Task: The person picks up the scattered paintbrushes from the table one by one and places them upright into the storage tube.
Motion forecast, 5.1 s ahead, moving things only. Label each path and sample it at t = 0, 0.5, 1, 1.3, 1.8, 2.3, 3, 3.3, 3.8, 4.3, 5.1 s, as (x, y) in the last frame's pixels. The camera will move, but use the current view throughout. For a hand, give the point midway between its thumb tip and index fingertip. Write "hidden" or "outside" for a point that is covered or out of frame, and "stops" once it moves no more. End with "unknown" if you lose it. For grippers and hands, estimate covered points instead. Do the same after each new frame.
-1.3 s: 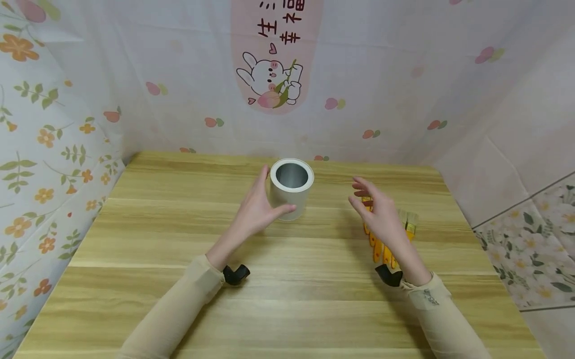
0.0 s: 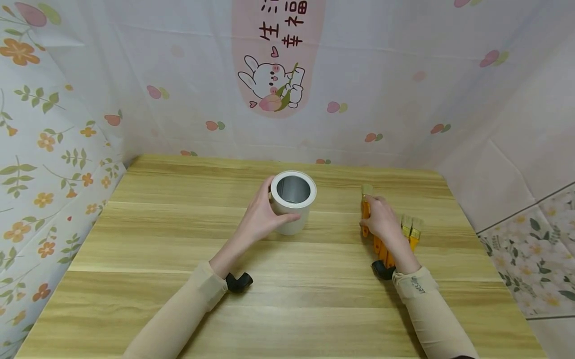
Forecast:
white cylindrical storage tube: (293, 201) (293, 218) (295, 227) (296, 229) stops
orange-handled paintbrush: (366, 209) (359, 203) (357, 173) (343, 178) (323, 192) (301, 212) (301, 227) stops
orange-handled paintbrush: (366, 225) (366, 225) (366, 225) (366, 225) (366, 225) (366, 225) (366, 225) (366, 225) (366, 225) (364, 220) (366, 206)
left hand: (293, 196) (293, 213) (294, 225) stops
right hand: (367, 209) (364, 205) (359, 178) (343, 186) (326, 204) (311, 209) (362, 183) (380, 191) (381, 204) (375, 214) (377, 202)

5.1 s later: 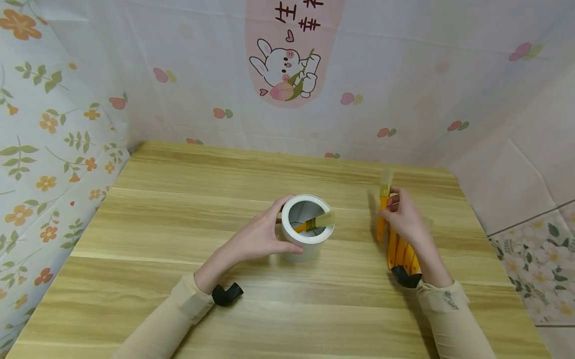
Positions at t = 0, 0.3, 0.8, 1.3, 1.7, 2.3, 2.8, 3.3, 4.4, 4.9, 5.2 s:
orange-handled paintbrush: (384, 204) (386, 187) (375, 174) (336, 188) (318, 203) (300, 216) stops
orange-handled paintbrush: (393, 238) (393, 238) (393, 238) (393, 238) (393, 238) (393, 238) (393, 238) (393, 238) (389, 235) (385, 234) (387, 217)
right hand: (388, 200) (390, 185) (379, 171) (341, 188) (325, 202) (326, 200) (366, 185) (392, 197) (396, 225) (390, 226) (393, 208)

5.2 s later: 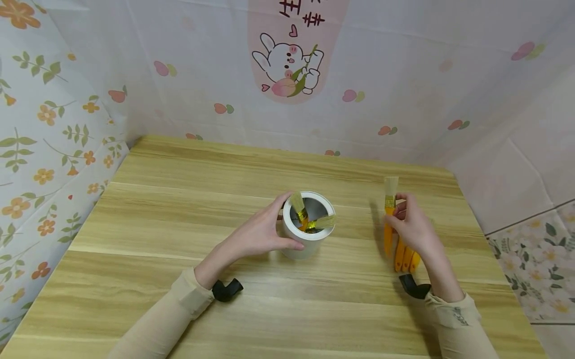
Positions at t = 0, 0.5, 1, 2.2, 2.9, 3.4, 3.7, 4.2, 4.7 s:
orange-handled paintbrush: (389, 214) (384, 184) (351, 175) (309, 207) stops
orange-handled paintbrush: (400, 251) (400, 251) (400, 251) (400, 251) (400, 251) (400, 251) (400, 251) (400, 251) (397, 238)
right hand: (393, 206) (391, 175) (359, 170) (327, 193) (374, 182) (397, 196) (406, 201) (411, 213) (406, 225)

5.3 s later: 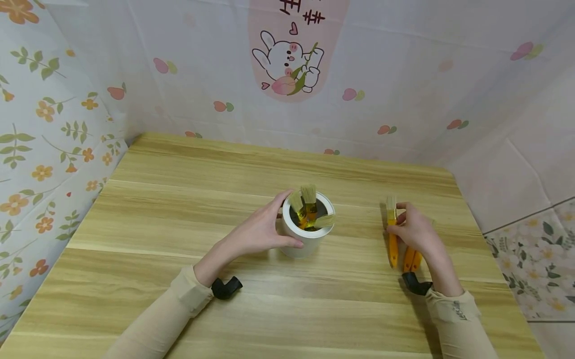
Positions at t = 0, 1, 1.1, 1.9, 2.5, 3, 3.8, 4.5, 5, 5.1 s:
orange-handled paintbrush: (392, 229) (390, 175) (383, 174) (310, 198) (306, 214) (300, 206) stops
orange-handled paintbrush: (409, 255) (409, 255) (409, 255) (409, 255) (409, 255) (409, 255) (409, 255) (409, 255) (410, 236) (410, 236)
right hand: (396, 216) (398, 169) (389, 169) (319, 198) (309, 208) (336, 194) (399, 197) (418, 218) (420, 228) (420, 228)

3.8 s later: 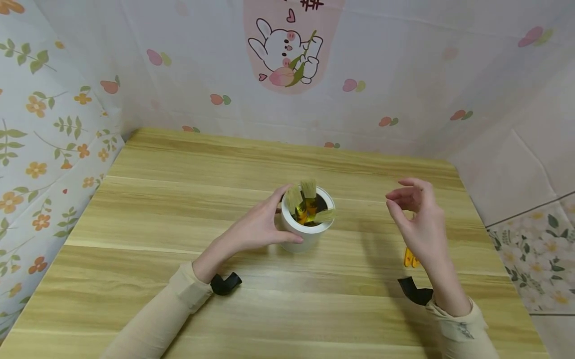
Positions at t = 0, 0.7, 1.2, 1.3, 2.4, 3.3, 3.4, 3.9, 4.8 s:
orange-handled paintbrush: (409, 256) (409, 256) (411, 235) (411, 235) (406, 204) (359, 174) (344, 180) (320, 197) (307, 202)
right hand: (400, 192) (420, 212) (421, 222) (422, 222) (416, 193) (368, 169) (353, 176) (331, 191) (345, 185)

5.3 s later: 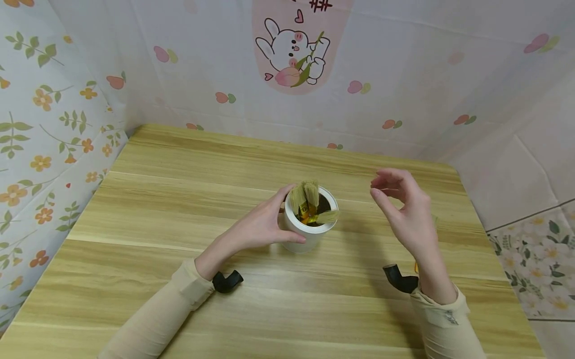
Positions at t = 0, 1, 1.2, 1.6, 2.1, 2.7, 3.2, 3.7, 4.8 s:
orange-handled paintbrush: (417, 267) (417, 267) (417, 267) (428, 239) (429, 240) (426, 218) hidden (366, 176) (319, 201)
right hand: (379, 182) (435, 197) (438, 206) (443, 226) (437, 232) (434, 209) (430, 173) (379, 169) (320, 199)

